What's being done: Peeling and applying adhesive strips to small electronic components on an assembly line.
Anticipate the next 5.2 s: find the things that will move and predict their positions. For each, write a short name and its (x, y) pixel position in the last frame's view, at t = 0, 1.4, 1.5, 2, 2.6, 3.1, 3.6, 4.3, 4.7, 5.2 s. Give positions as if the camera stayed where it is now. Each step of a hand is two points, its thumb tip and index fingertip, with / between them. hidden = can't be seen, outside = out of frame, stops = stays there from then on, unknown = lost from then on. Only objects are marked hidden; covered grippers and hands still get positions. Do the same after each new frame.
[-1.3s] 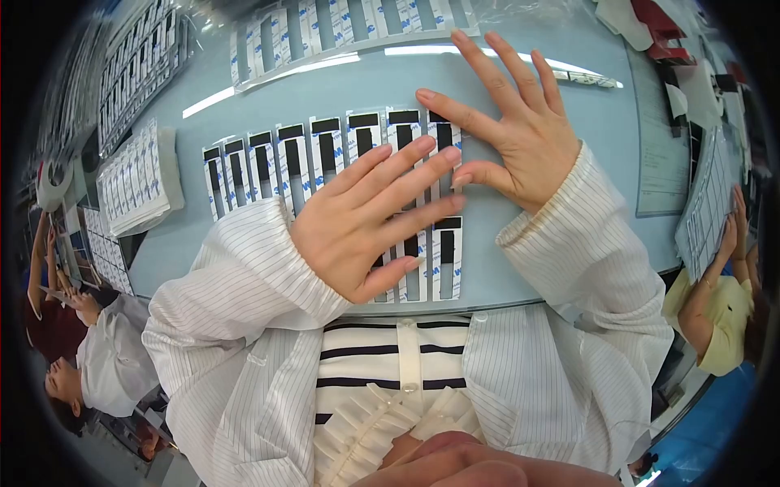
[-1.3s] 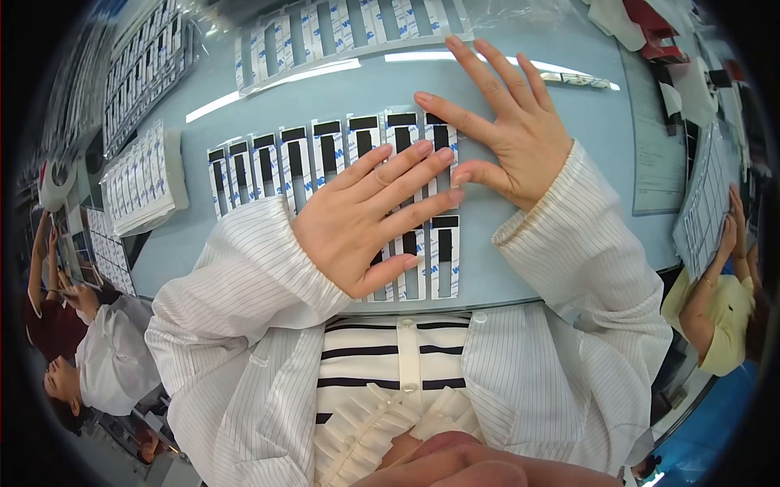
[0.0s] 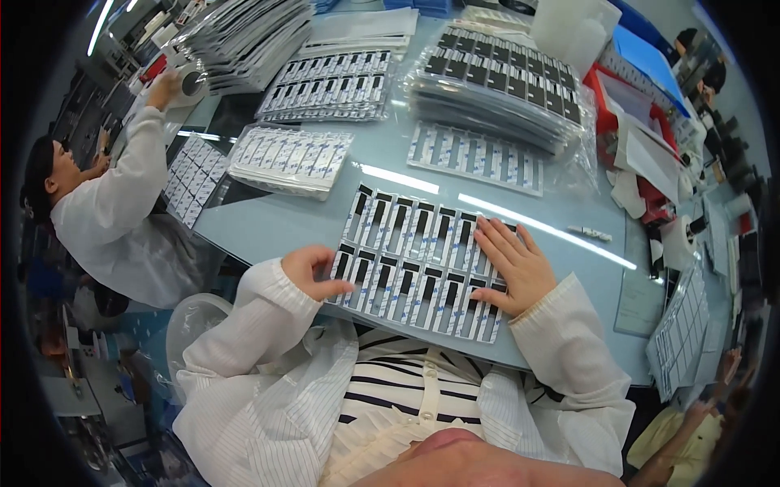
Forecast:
sheet of black components with white adhesive frames: (417, 264) (325, 85) (331, 82) stops
clear sheet of black components: (506, 68) (506, 68) (506, 68) (506, 68) (506, 73) (479, 169) (442, 283) (462, 270) (458, 271) (466, 260)
left hand: (345, 288)/(342, 261) (264, 84)/(254, 77) (265, 83)/(253, 73) (353, 146)/(352, 127) (436, 222)/(440, 216) (456, 205)/(459, 173) (425, 229)/(472, 191) (364, 181)/(386, 137) (309, 195)/(320, 161) (293, 175)/(293, 166)
right hand: (472, 299)/(480, 231) (527, 152)/(541, 118) (529, 141)/(546, 102) (547, 127)/(549, 102) (555, 126)/(553, 114) (449, 278)/(466, 243) (530, 233)/(542, 190) (540, 248)/(548, 233) (540, 251)/(550, 237) (551, 250)/(563, 235)

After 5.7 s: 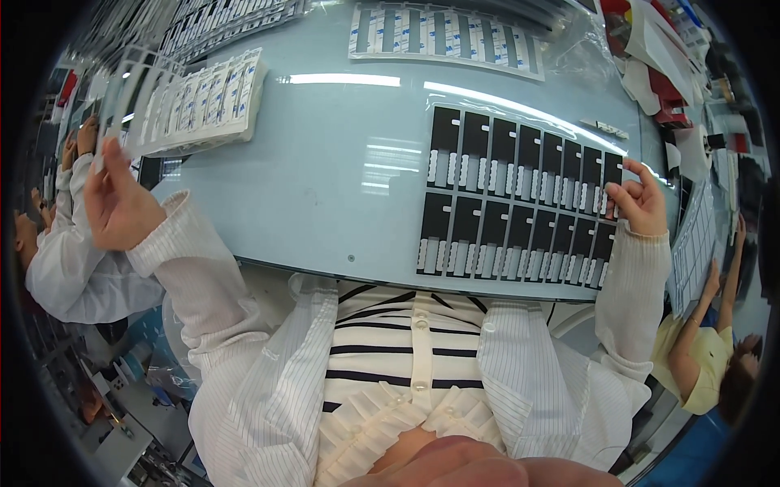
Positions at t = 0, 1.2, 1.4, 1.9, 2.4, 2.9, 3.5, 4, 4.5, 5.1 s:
clear sheet of black components: (518, 201) (501, 196) stops
white 3M adhesive carrier sheet: (132, 103) (351, 173) (349, 176) (352, 180) (352, 190) (354, 189) (344, 202) (347, 214) (357, 216) (359, 218)
white 3M adhesive frame strip: hidden (435, 195) (435, 201) (437, 218) (439, 201) (439, 199) (436, 287) (476, 146) (455, 163) (452, 163)
left hand: (117, 143)/(109, 146) (417, 170)/(403, 159) (415, 177)/(403, 165) (413, 204)/(407, 186) (409, 198)/(402, 182) (411, 195)/(408, 173) (392, 179)/(393, 159) (377, 203)/(388, 197) (397, 248)/(396, 225) (396, 250)/(395, 225)
right hand: (612, 185)/(618, 159) (465, 163)/(459, 156) (465, 171)/(459, 163) (449, 194)/(439, 200) (461, 172)/(443, 173) (467, 198)/(467, 179) (469, 298)/(458, 308) (508, 119)/(501, 111) (477, 144)/(471, 138) (475, 145)/(470, 136)

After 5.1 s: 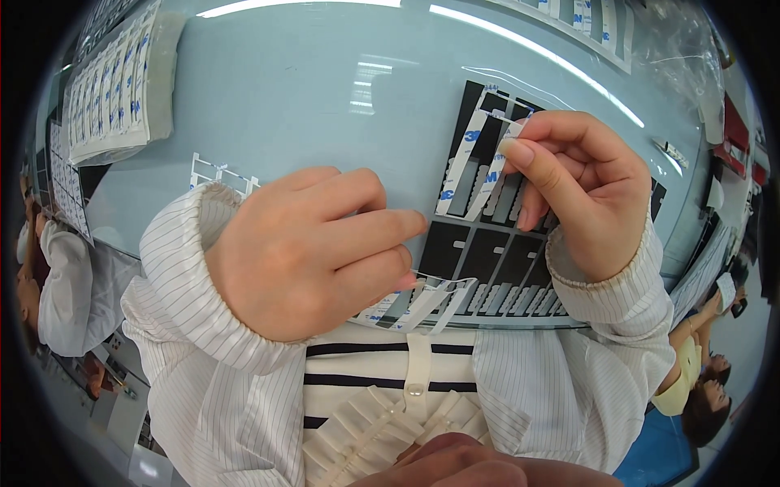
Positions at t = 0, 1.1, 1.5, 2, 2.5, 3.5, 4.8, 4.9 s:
white 3M adhesive frame strip: (475, 164) (472, 163) (473, 163) (474, 159) (472, 157) (439, 130) stops
left hand: (382, 282)/(382, 259) (388, 282)/(374, 266) (385, 277)/(364, 261) (385, 271)/(360, 266) (380, 265)/(368, 257) (387, 265)/(376, 256) (393, 252)/(390, 240) (392, 253)/(388, 241)
right hand: (518, 153)/(512, 131) (513, 146)/(509, 126) (513, 148)/(510, 125) (513, 152)/(509, 125) (515, 166)/(515, 138) (488, 255)/(488, 160) (462, 204)/(454, 132) (460, 216)/(454, 150)

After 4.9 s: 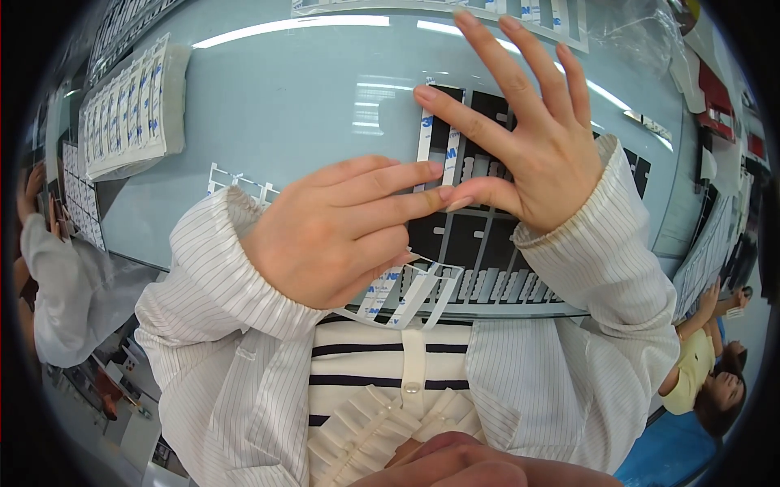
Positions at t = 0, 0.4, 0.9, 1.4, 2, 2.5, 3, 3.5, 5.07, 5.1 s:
white 3M adhesive carrier sheet: (335, 262) (323, 253) (344, 247) (358, 245) (358, 267) (350, 250) (355, 218) (371, 243) (385, 269) (385, 269)
white 3M adhesive frame strip: hidden hidden (402, 251) (445, 242) (446, 265) (461, 248) (452, 327) (587, 251) (473, 146) (474, 146)
left hand: (383, 255)/(377, 242) (374, 233)/(355, 231) (371, 198)/(361, 197) (404, 234)/(395, 211) (413, 260)/(408, 229) (405, 242)/(401, 212) (370, 169)/(337, 170) (396, 217)/(364, 205) (412, 274)/(391, 253) (412, 274)/(391, 253)
right hand: (440, 213)/(415, 148) (436, 218)/(417, 105) (480, 204)/(461, 166) (462, 209)/(447, 215) (486, 248)/(475, 225) (485, 258)/(493, 250) (491, 321)/(484, 339) (581, 259)/(589, 247) (503, 135)/(502, 121) (503, 135)/(502, 121)

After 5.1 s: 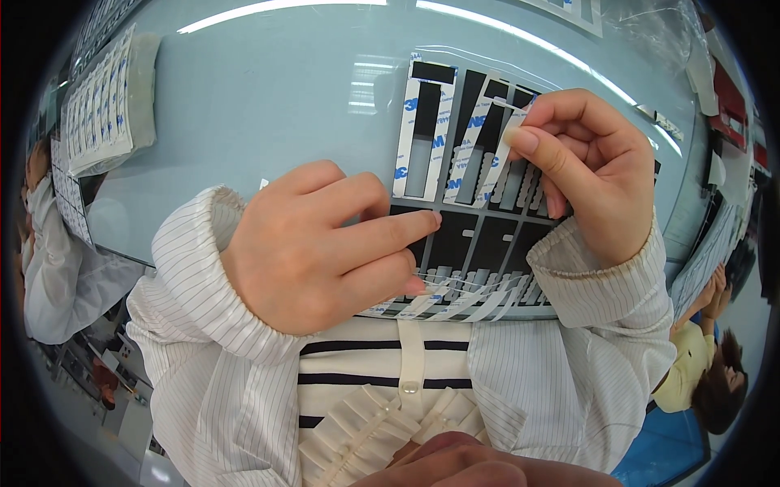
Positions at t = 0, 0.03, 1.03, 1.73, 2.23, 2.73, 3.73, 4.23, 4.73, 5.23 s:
white 3M adhesive carrier sheet: (372, 280) (372, 280) (371, 281) (369, 282) (373, 280) (371, 281) (380, 287) (386, 287) (384, 285) (387, 291)
left hand: (401, 286)/(379, 263) (401, 286)/(379, 263) (403, 285)/(374, 264) (402, 284)/(373, 264) (405, 285)/(374, 265) (401, 272)/(361, 261) (417, 267)/(364, 264) (421, 269)/(374, 258) (419, 273)/(373, 256) (398, 271)/(396, 247)
right hand: (519, 137)/(519, 120) (519, 137)/(519, 120) (516, 137)/(517, 117) (516, 136)/(516, 119) (517, 136)/(516, 115) (515, 131)/(514, 111) (509, 136)/(511, 114) (510, 143)/(515, 124) (515, 129)/(521, 121) (544, 121)/(548, 96)

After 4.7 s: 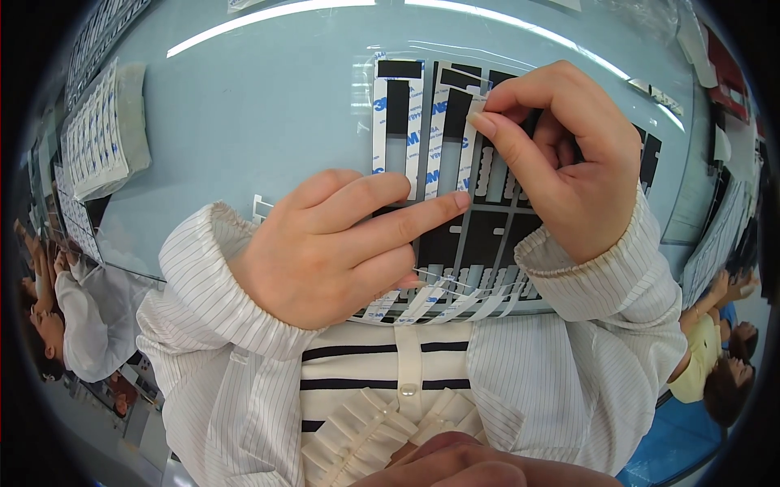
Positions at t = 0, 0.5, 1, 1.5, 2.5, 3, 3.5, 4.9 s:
white 3M adhesive carrier sheet: (378, 290) (383, 296) (382, 293) (384, 292) (381, 286) (397, 298) (392, 302) (417, 245)
white 3M adhesive frame strip: hidden hidden hidden hidden (404, 291) (462, 302) (463, 294) (569, 408)
left hand: (413, 275)/(365, 263) (393, 275)/(387, 251) (393, 271)/(416, 237) (393, 270)/(383, 254) (387, 253)/(371, 247) (402, 272)/(388, 246) (387, 308)/(366, 289) (405, 195)/(360, 192)
right hand: (497, 119)/(501, 110) (525, 107)/(526, 80) (477, 265)/(450, 139) (491, 187)/(467, 102) (504, 263)/(489, 167) (498, 262)/(482, 258) (457, 264)/(441, 249) (593, 399)/(616, 394)

